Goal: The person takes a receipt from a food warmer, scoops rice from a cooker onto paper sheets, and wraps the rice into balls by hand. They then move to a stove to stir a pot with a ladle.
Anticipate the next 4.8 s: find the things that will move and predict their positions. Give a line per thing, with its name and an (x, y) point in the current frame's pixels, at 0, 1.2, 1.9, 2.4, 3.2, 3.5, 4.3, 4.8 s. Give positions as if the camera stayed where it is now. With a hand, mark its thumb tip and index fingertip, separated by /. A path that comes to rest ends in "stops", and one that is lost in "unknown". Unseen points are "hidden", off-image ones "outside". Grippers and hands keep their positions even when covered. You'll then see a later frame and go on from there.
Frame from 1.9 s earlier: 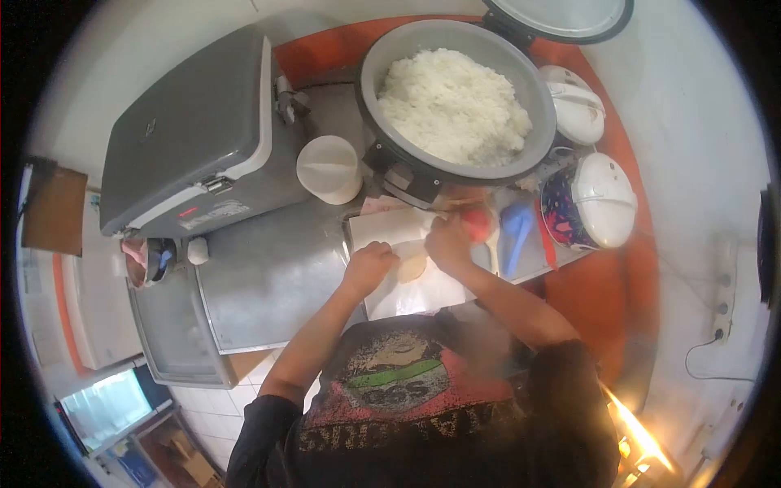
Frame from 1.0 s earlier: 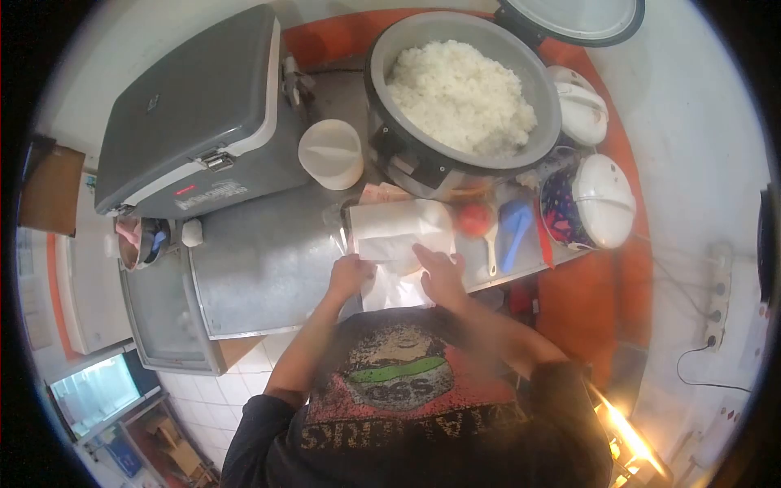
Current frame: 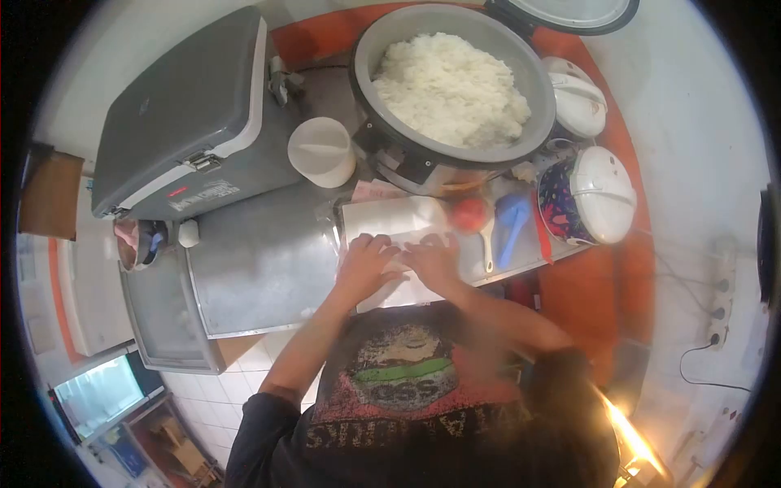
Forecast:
rice ball in white wrapping paper: (397, 261) (397, 245) (397, 241) (391, 239) (363, 239) (312, 254) (209, 224) (198, 229)
left hand: (397, 264)/(392, 253) (374, 245)/(375, 240) (367, 245)/(373, 242) (375, 261)/(376, 244) (349, 257)/(352, 243) (305, 268)/(306, 256) (216, 228)/(215, 225) (197, 229)/(199, 232)
right hand: (409, 263)/(409, 255) (422, 242)/(418, 232) (419, 222)/(419, 222) (387, 240)/(408, 229) (350, 254)/(366, 223) (296, 258)/(309, 230) (359, 244)/(365, 229) (506, 257)/(506, 251)

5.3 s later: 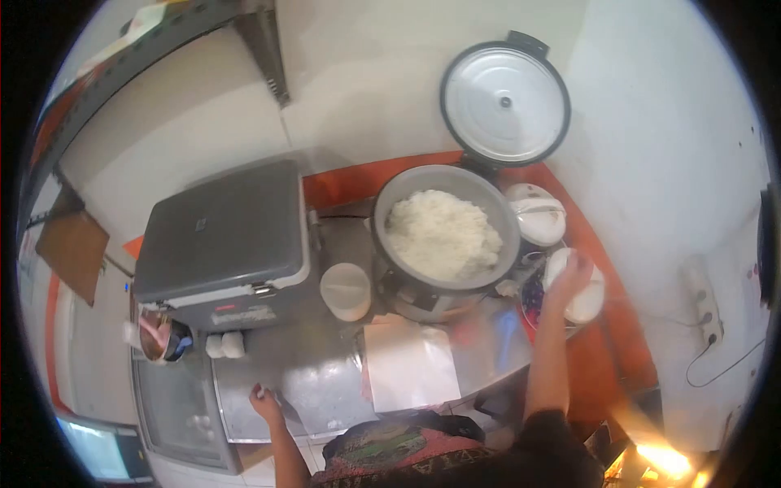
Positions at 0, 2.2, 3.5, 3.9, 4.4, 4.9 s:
left hand: (267, 390)/(258, 384) outside (70, 398)/(71, 397) (92, 354)/(94, 356) (95, 262)/(96, 263) (125, 225)/(127, 225)
right hand: (572, 253)/(577, 249) (160, 456)/(161, 453) (141, 397)/(145, 400) (108, 304)/(112, 305) (128, 328)/(133, 325) (142, 237)/(146, 238)

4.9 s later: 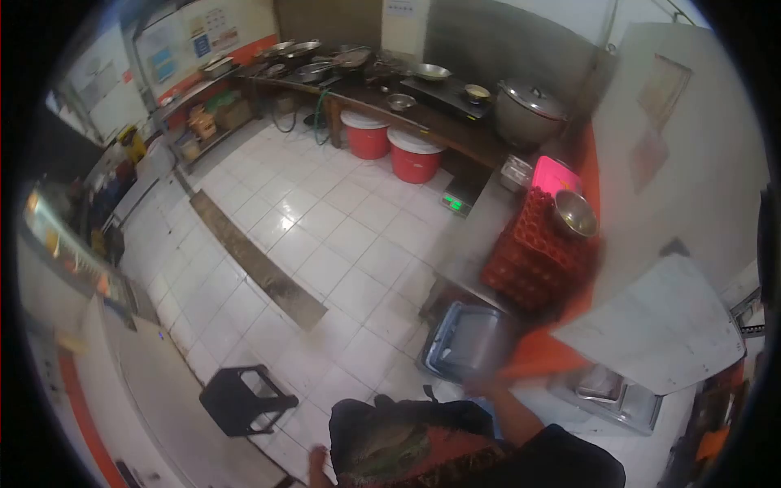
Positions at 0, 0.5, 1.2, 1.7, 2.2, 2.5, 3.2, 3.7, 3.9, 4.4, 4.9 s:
left hand: (319, 439)/(317, 435) (263, 309)/(262, 310) (324, 227)/(326, 229) (318, 207)/(315, 210) (361, 140)/(361, 143) (340, 162)/(340, 163) (383, 151)/(380, 156) (404, 157)/(403, 159) (419, 165)/(415, 166) (417, 162)/(413, 159) (405, 160)/(401, 156)
right hand: (463, 389)/(463, 384) (424, 290)/(426, 290) (460, 215)/(458, 219) (467, 210)/(465, 216) (462, 182)/(462, 189) (454, 152)/(453, 156) (416, 153)/(414, 158) (399, 190)/(404, 199) (413, 186)/(421, 203) (416, 196)/(420, 204) (429, 197)/(429, 204)

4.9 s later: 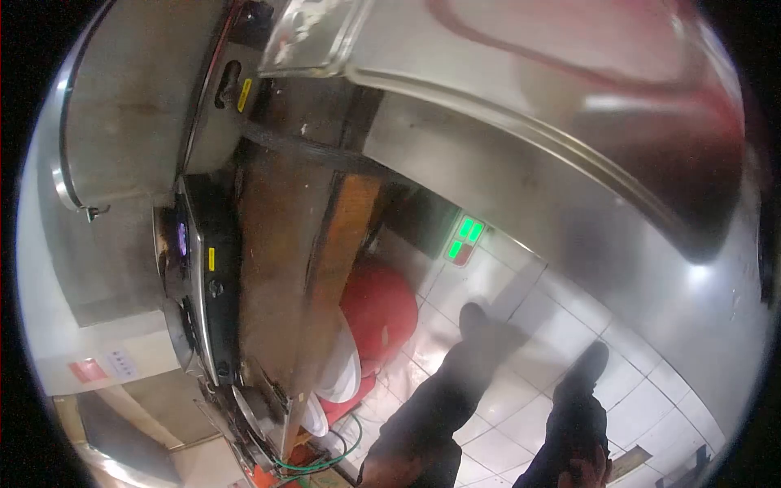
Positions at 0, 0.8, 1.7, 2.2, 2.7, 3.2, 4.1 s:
small metal ladle: (243, 397) (243, 397) (243, 397) (243, 397) (253, 393) (242, 399) (104, 284)
left hand: (415, 464)/(403, 469) (408, 468)/(407, 465) (338, 478)/(344, 478) (244, 412)/(249, 409) (261, 384)/(268, 387) (253, 398)/(257, 398) (175, 407)/(183, 403)
right hand: (569, 470)/(585, 456) (574, 482)/(578, 475) (298, 420)/(302, 417) (269, 410)/(271, 405) (347, 412)/(353, 403) (255, 377)/(261, 368) (126, 284)/(131, 272)

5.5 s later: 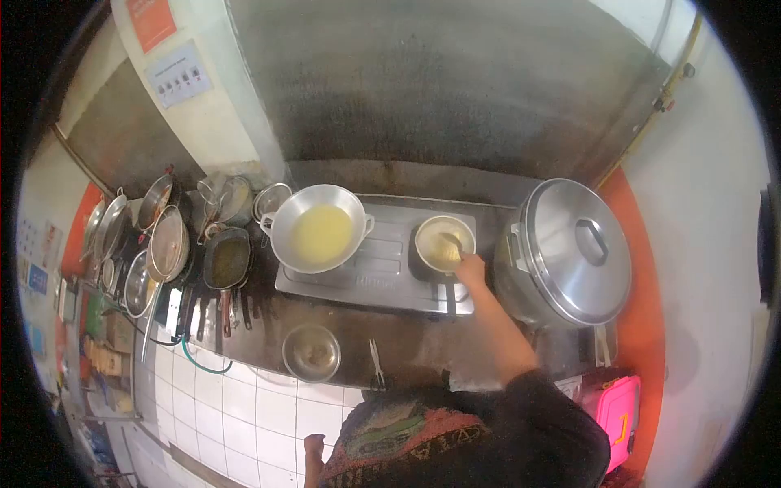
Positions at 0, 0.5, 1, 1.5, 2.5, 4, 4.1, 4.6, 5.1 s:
small metal ladle: (453, 244) (429, 290) (400, 354) (394, 391) hidden hidden hidden hidden hidden
left hand: (324, 432)/(326, 431) (322, 433)/(322, 433) (353, 479)/(351, 480) outside outside unknown
right hand: (459, 261)/(459, 257) (443, 323)/(437, 325) (411, 370)/(411, 366) (344, 435)/(344, 425) outside unknown

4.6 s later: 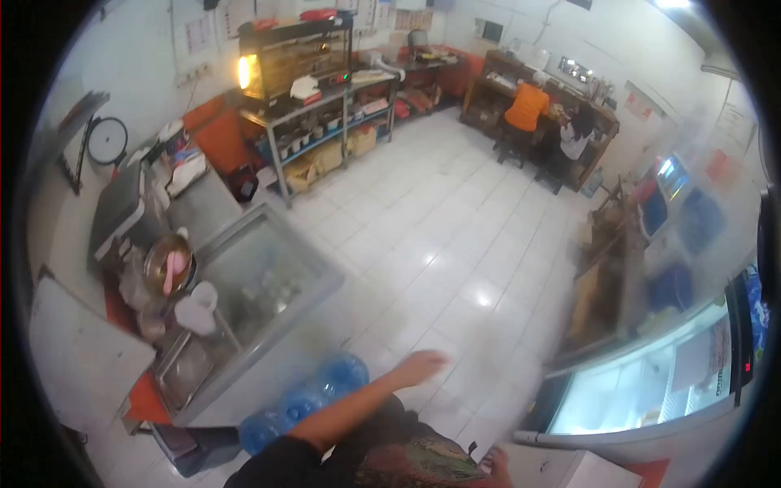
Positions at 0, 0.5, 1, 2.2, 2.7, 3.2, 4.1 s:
blue plastic rice mold scoop: hidden hidden (183, 155) (183, 155) (182, 157) (147, 129) (151, 153)
left hand: (437, 371)/(441, 367) (296, 305)/(290, 306) (343, 173)/(343, 168) (237, 202)/(238, 207) (228, 183)/(231, 185) (210, 165)/(214, 167) (150, 146)/(145, 151)
right hand: (490, 448)/(491, 443) (488, 300)/(486, 300) (480, 253)/(480, 256) (233, 137)/(232, 141) (187, 156)/(185, 153) (151, 124)/(145, 125) (152, 146)/(151, 151)

